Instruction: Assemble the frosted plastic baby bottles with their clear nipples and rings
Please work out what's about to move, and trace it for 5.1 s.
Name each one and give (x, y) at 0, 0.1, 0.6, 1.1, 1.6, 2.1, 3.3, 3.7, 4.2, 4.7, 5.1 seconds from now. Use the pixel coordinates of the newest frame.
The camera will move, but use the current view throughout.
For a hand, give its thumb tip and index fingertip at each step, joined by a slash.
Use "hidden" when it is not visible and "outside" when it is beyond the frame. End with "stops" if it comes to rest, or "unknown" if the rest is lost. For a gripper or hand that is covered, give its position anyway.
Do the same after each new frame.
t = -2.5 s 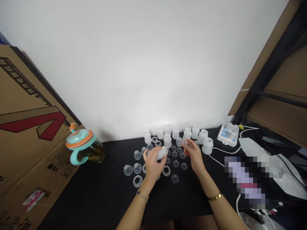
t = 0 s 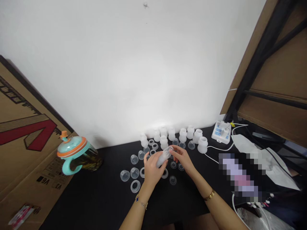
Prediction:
frosted plastic baby bottle: (162, 158) (162, 159) (162, 158) (163, 159) (162, 159) (162, 160) (162, 165) (162, 166) (162, 168) stops

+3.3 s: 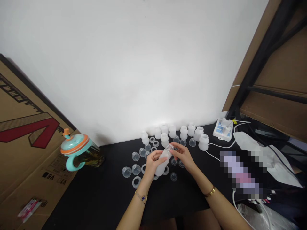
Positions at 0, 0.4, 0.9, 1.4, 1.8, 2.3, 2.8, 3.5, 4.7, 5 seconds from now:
clear plastic bottle cap: (169, 149) (169, 150) (169, 150) (169, 151) (168, 150) (168, 150) (166, 148) (163, 147) stops
left hand: (167, 157)/(164, 154) (167, 158)/(165, 154) (165, 158)/(165, 156) (163, 156)/(167, 154) (163, 154)/(166, 154) (164, 155)/(166, 153) (162, 152)/(164, 152) (161, 152)/(162, 150) stops
right hand: (170, 150)/(169, 145) (171, 150)/(169, 145) (171, 151)/(168, 144) (172, 152)/(168, 143) (170, 151)/(168, 144) (170, 150)/(168, 143) (163, 163)/(168, 140) (161, 183)/(165, 146) (162, 179)/(160, 152) (162, 180)/(160, 154)

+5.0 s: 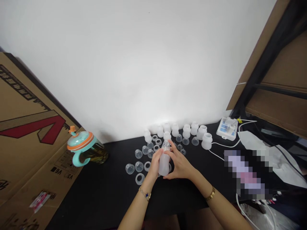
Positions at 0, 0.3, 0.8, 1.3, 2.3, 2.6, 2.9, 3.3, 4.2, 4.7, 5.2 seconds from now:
right hand: (165, 178)/(163, 152) (163, 177)/(163, 148) (164, 176)/(160, 151) (166, 175)/(157, 155) (165, 186)/(164, 147) (163, 185)/(164, 148) (164, 183)/(162, 149) (165, 182)/(163, 152) (162, 185)/(164, 148) (160, 184)/(162, 151) (161, 183)/(160, 155)

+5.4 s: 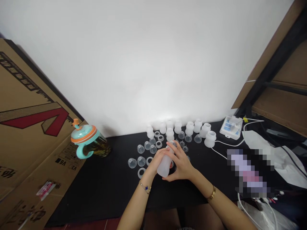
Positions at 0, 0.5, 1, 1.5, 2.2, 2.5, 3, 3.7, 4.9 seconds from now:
frosted plastic baby bottle: (165, 164) (165, 164) (164, 161) (165, 162) (165, 161) (165, 161) (165, 161) (168, 154) (167, 151)
clear plastic bottle cap: (171, 147) (172, 147) (168, 145) (169, 145) (169, 144) (169, 144) (169, 144) (174, 139) (170, 135)
left hand: (170, 147)/(174, 150) (169, 147)/(174, 151) (167, 145)/(171, 150) (167, 146)/(172, 152) (167, 145)/(170, 148) (167, 146)/(168, 148) (166, 145)/(168, 148) (172, 151)/(171, 145) (168, 146)/(169, 142)
right hand: (164, 177)/(164, 152) (164, 177)/(164, 152) (163, 179)/(170, 143) (166, 177)/(167, 147) (165, 175)/(166, 148) (165, 176)/(166, 146) (164, 176)/(167, 145) (166, 165)/(173, 140) (165, 163)/(172, 139)

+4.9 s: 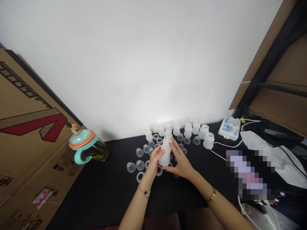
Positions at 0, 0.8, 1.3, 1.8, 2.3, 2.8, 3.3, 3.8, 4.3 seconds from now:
frosted plastic baby bottle: (166, 154) (164, 152) (166, 154) (168, 157) (170, 158) (168, 157) (169, 156) (170, 159) (153, 146)
clear plastic bottle cap: (168, 137) (165, 137) (170, 140) (178, 147) (177, 146) (175, 144) (176, 143) (175, 145) (149, 134)
left hand: (166, 149)/(167, 144) (165, 149)/(166, 143) (167, 151)/(168, 146) (172, 155)/(173, 150) (172, 155)/(173, 152) (170, 152)/(172, 152) (171, 154)/(172, 150) (173, 157)/(173, 151) (154, 145)/(151, 139)
right hand: (164, 167)/(170, 142) (165, 164)/(166, 145) (170, 158)/(176, 137) (176, 148)/(174, 144) (176, 146)/(174, 144) (176, 147)/(176, 140) (176, 148)/(176, 139) (176, 148)/(175, 139) (179, 145)/(178, 138)

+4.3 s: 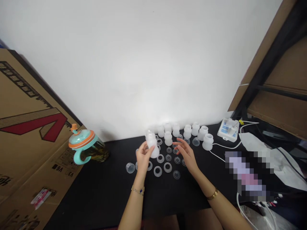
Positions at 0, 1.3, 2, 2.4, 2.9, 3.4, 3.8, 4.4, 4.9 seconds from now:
frosted plastic baby bottle: (153, 147) (128, 147) stops
clear plastic bottle cap: (149, 135) (124, 141) stops
left hand: (153, 145)/(151, 140) (131, 147)/(125, 145) (130, 147)/(124, 145) (129, 147)/(124, 144) (128, 147)/(124, 145) (125, 146)/(121, 147) (129, 145)/(129, 150) (154, 148)/(152, 151) (167, 157)/(167, 156)
right hand: (179, 145)/(177, 139) (175, 147)/(173, 143) (173, 148)/(172, 145) (173, 149)/(171, 148) (173, 150)/(171, 149) (181, 144)/(179, 142) (199, 137)/(201, 131) (192, 139)/(190, 135) (184, 146)/(184, 148)

